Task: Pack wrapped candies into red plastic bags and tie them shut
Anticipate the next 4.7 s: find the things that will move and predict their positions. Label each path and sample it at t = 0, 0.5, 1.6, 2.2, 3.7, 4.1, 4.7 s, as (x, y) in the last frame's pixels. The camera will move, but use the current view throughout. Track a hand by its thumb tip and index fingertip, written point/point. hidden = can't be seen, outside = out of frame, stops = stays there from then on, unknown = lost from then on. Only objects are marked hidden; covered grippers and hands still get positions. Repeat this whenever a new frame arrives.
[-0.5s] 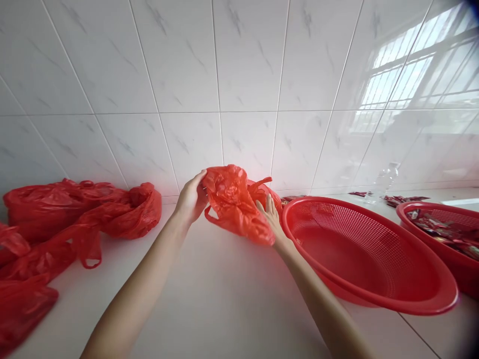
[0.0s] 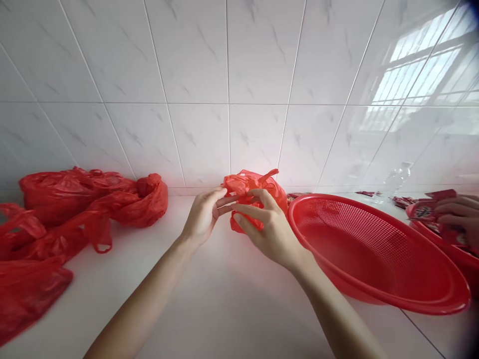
translucent red bag holding spare bags: (269, 195) (257, 201) stops
red plastic bag with handles: (239, 191) (242, 194) (255, 249) (242, 241) (243, 255) (243, 242) (239, 253)
left hand: (229, 188)/(239, 192) (231, 203)/(223, 182) (233, 251)/(230, 256) (213, 241)/(222, 243) (225, 234)/(241, 235) (231, 238)/(234, 243) (211, 265)/(233, 242)
right hand: (243, 213)/(235, 210) (260, 201)/(266, 199) (258, 237)/(241, 224) (275, 219)/(260, 214) (261, 251)/(256, 254) (260, 252)/(257, 259) (263, 269)/(245, 243)

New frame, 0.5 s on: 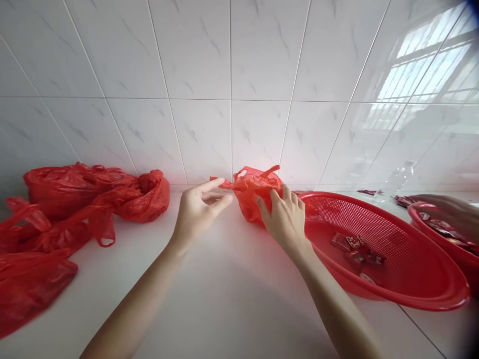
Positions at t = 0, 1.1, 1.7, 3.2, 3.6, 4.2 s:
red plastic bag with handles: (243, 189) (256, 244) (243, 237) (244, 251) (244, 238) (240, 249)
left hand: (233, 199)/(224, 178) (234, 246)/(231, 251) (214, 236)/(223, 239) (226, 230)/(242, 231) (232, 234)/(235, 239) (212, 259)/(234, 238)
right hand: (262, 197)/(267, 196) (260, 232)/(242, 219) (276, 215)/(261, 210) (261, 247)/(257, 249) (260, 248)/(258, 255) (263, 264)/(246, 239)

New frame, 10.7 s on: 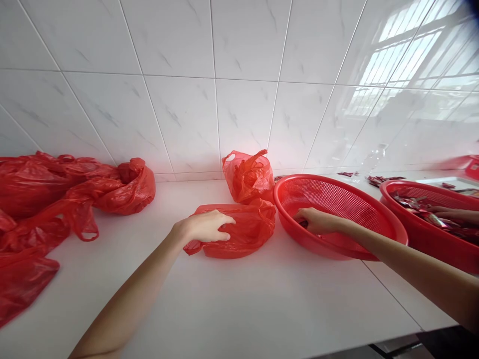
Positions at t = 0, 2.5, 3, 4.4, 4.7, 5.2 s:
red plastic bag with handles: (234, 231) (231, 236) (229, 235) (218, 206) (225, 209) (223, 209)
left hand: (229, 237)/(236, 224) (204, 235)/(222, 225) (206, 223)/(222, 219) (196, 170)/(196, 160) (237, 181)/(239, 160) (228, 169)/(229, 161)

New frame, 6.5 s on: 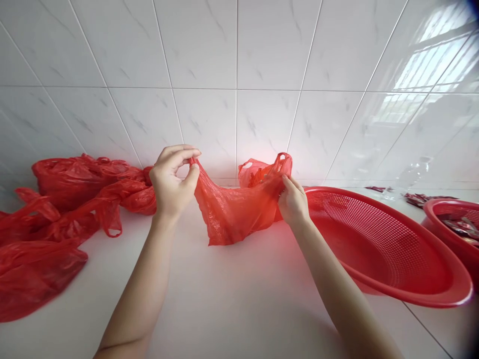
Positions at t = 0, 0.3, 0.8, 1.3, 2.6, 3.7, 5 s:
red plastic bag with handles: (237, 212) (243, 220) (239, 228) (246, 223) (248, 222) (251, 236) (235, 231)
left hand: (197, 166)/(203, 155) (214, 173)/(220, 163) (248, 178)/(248, 174) (233, 177)/(234, 157) (221, 181)/(224, 180) (247, 189)/(244, 194) (229, 189)/(234, 184)
right hand: (281, 174)/(276, 173) (272, 178)/(268, 183) (254, 186)/(250, 190) (263, 181)/(257, 188) (274, 178)/(275, 188) (244, 204)/(261, 208) (253, 205)/(252, 208)

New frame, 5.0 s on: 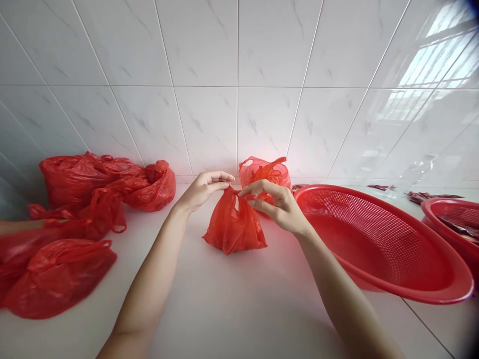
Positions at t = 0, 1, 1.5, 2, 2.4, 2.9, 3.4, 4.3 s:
red plastic bag with handles: (234, 224) (223, 243) (148, 245) (79, 247) stops
red plastic bag with handles: (267, 177) (267, 177) (267, 177) (267, 177) (267, 177) (277, 168) (262, 157) (256, 215)
left hand: (230, 185)/(235, 181) (225, 204)/(218, 209) unknown
right hand: (252, 202)/(252, 204) (256, 196)/(255, 192) (328, 165)/(327, 169) (324, 171)/(321, 173) (304, 201)/(296, 198) (301, 211)/(289, 195) (277, 221)/(269, 207) (269, 201)/(253, 175)

